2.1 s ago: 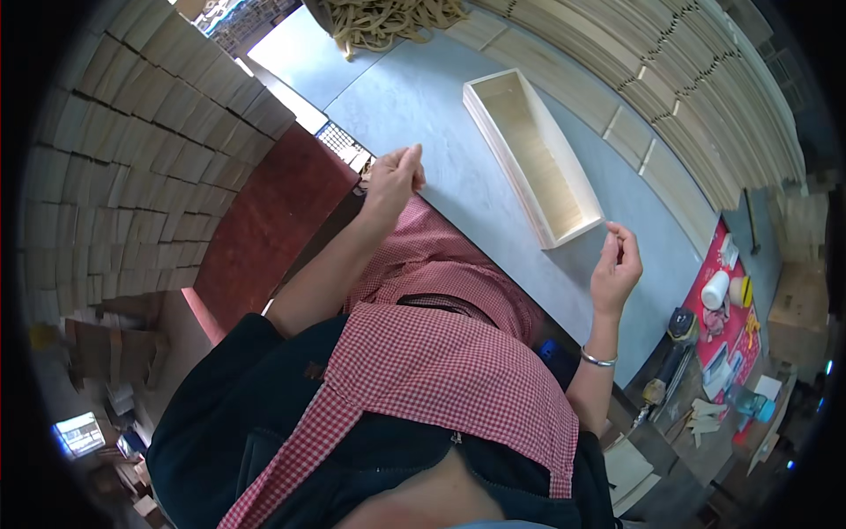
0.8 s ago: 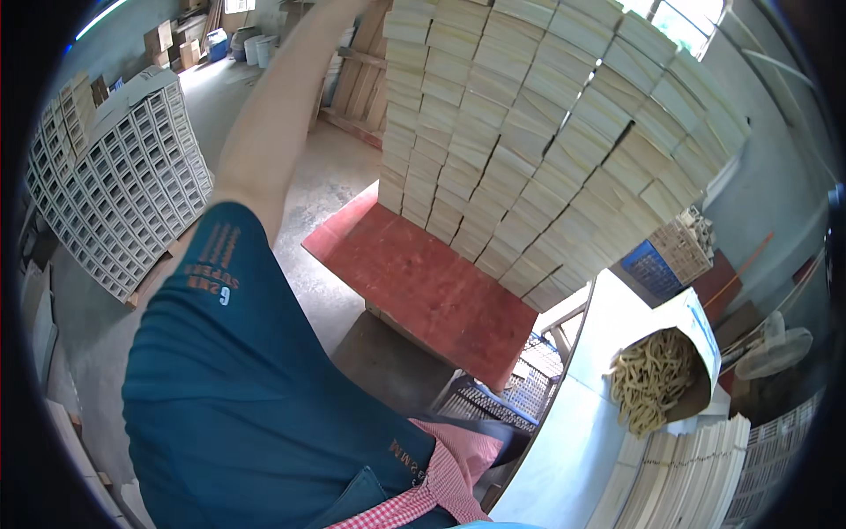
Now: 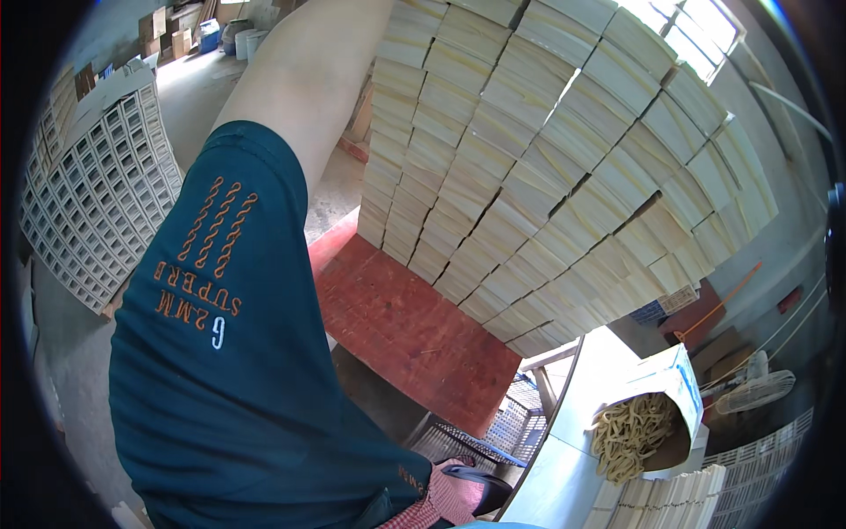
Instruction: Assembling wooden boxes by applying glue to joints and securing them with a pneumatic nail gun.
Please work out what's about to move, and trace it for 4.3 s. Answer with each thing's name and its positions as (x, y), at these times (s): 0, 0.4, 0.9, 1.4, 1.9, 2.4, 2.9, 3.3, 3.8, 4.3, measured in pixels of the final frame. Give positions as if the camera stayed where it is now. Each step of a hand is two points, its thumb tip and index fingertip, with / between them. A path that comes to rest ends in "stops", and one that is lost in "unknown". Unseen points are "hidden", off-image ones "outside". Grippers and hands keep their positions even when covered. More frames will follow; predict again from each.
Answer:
right hand: (594, 375)/(605, 372) outside outside outside outside outside outside outside outside (509, 528)/outside

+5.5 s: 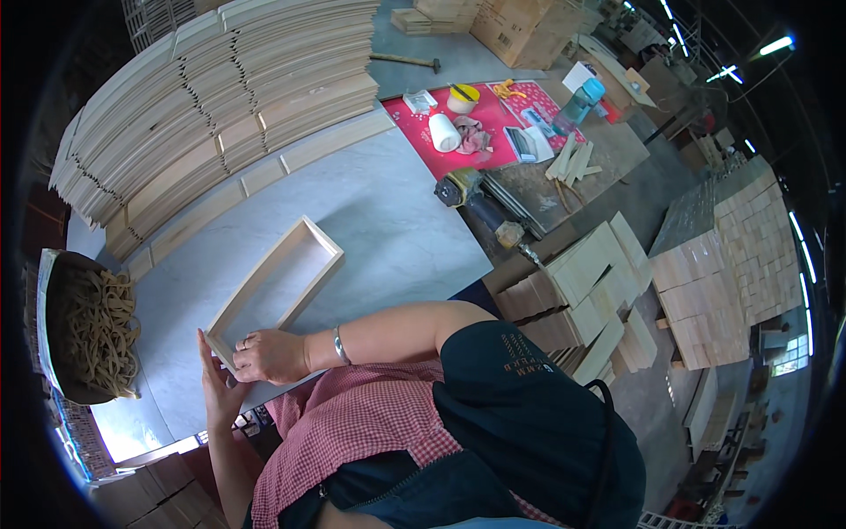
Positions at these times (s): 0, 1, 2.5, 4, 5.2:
grooved folding wooden frame strip: (274, 291) (268, 295) (299, 301) (300, 298) (296, 314)
tan rubber band: hidden hidden (107, 293) (220, 318) (349, 237)
left hand: (253, 377)/(201, 329) (254, 374)/(214, 330) (269, 382)/(223, 333) (269, 382)/(222, 339) (267, 388)/(219, 343)
right hand: (250, 374)/(247, 376) (243, 376)/(237, 375) (119, 288)/(117, 286) (244, 369)/(246, 361) (368, 244)/(351, 229)

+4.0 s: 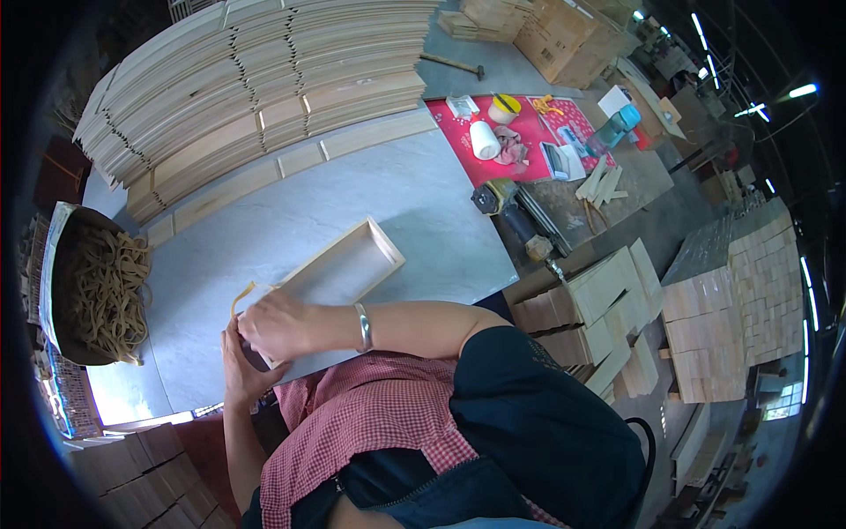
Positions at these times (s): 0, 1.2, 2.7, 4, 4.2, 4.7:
grooved folding wooden frame strip: (324, 284) (317, 301) (341, 289) (321, 263) (312, 268) (315, 273)
tan rubber band: (242, 295) (382, 231) hidden hidden hidden hidden
left hand: (280, 364)/(238, 316) (278, 370)/(234, 319) (267, 348)/(261, 328) (231, 305)/(247, 311) (233, 303)/(245, 305) (255, 331)/(248, 314)
right hand: (260, 348)/(263, 341) (400, 240)/(385, 224) (289, 309)/(277, 270) (425, 218)/(412, 224) (394, 201)/(393, 223) (402, 250)/(391, 230)

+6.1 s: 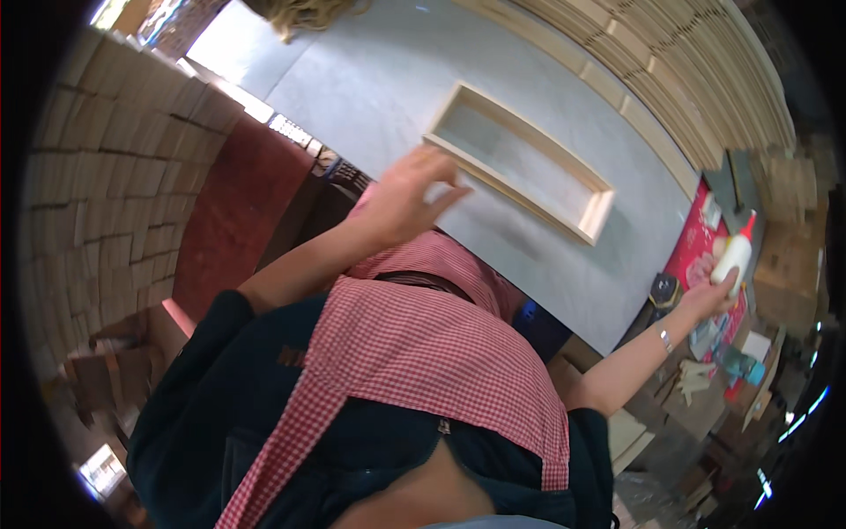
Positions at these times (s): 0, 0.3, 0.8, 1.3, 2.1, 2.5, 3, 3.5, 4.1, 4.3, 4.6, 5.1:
white glue bottle with red nozzle: (734, 261) (623, 194) (512, 168) (513, 154) (555, 148) (600, 195) (636, 241) (635, 265) (600, 281) (533, 224) (503, 192) (549, 231)
left hand: (457, 189)/(443, 187) (490, 217)/(497, 204) (487, 228)/(497, 209) (488, 228)/(496, 210) (485, 228)/(488, 210) (483, 226)/(483, 210) unknown
right hand: (728, 257)/(729, 260) (634, 213)/(647, 205) (512, 183)/(542, 157) (501, 172)/(542, 137) (540, 161)/(585, 138) (586, 206)/(630, 192) (623, 248)/(664, 246) (624, 274)/(662, 271) (586, 295)/(626, 286) (525, 244)/(573, 221) (489, 213)/(537, 184) (532, 243)/(582, 225)

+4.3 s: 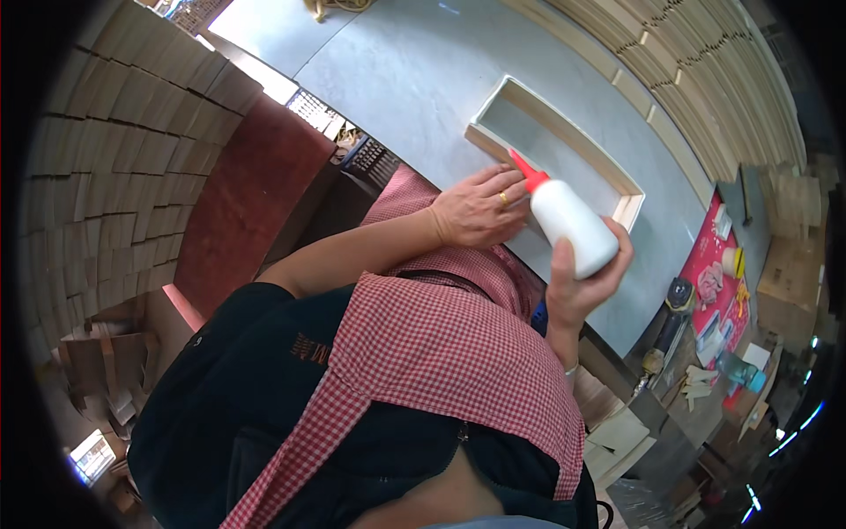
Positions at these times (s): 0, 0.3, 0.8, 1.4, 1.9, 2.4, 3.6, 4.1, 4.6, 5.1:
white glue bottle with red nozzle: (570, 222) (543, 187) (586, 230) (602, 251) (635, 301) (688, 301) (714, 253) stops
left hand: (517, 220)/(527, 202) (515, 224)/(522, 207) (517, 218)/(523, 201) (516, 218)/(522, 201) (511, 217)/(522, 199) (498, 219)/(509, 205) (464, 155)/(496, 77) (468, 150)/(503, 78) (444, 145)/(491, 79) (424, 126)/(465, 59)
right hand: (563, 241)/(609, 222) (530, 207)/(578, 182) (570, 240)/(618, 225) (586, 262)/(634, 249) (624, 309)/(660, 306) (681, 309)/(695, 315) (482, 178)/(481, 125) (558, 246)/(572, 200) (704, 294)/(707, 293) (704, 288)/(702, 293)

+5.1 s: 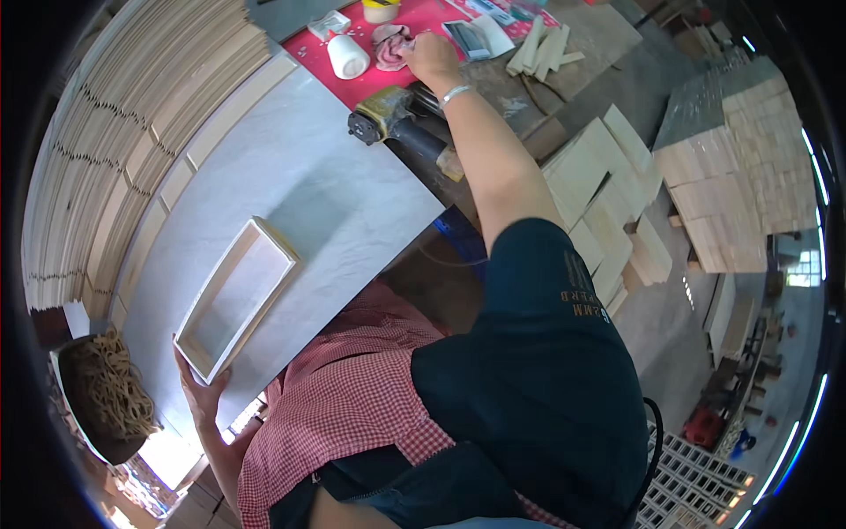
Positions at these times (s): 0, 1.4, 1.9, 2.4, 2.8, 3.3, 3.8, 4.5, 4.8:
thin wooden bottom panel: hidden (234, 313) (203, 319) (225, 289) (230, 293) (227, 298) (190, 362) stops
left hand: (227, 374)/(176, 339) (190, 376)/(188, 348) (181, 405)/(177, 382) (223, 370)/(210, 363) (217, 367)/(212, 363) (215, 373)/(211, 369) unknown
right hand: (408, 51)/(417, 50) (260, 350)/(177, 311) (261, 311)/(188, 286) (291, 256)/(215, 228) (291, 262)/(222, 235) (288, 267)/(217, 239) (631, 387)/(595, 463) (800, 191)/(808, 258) (253, 204)/(242, 191)

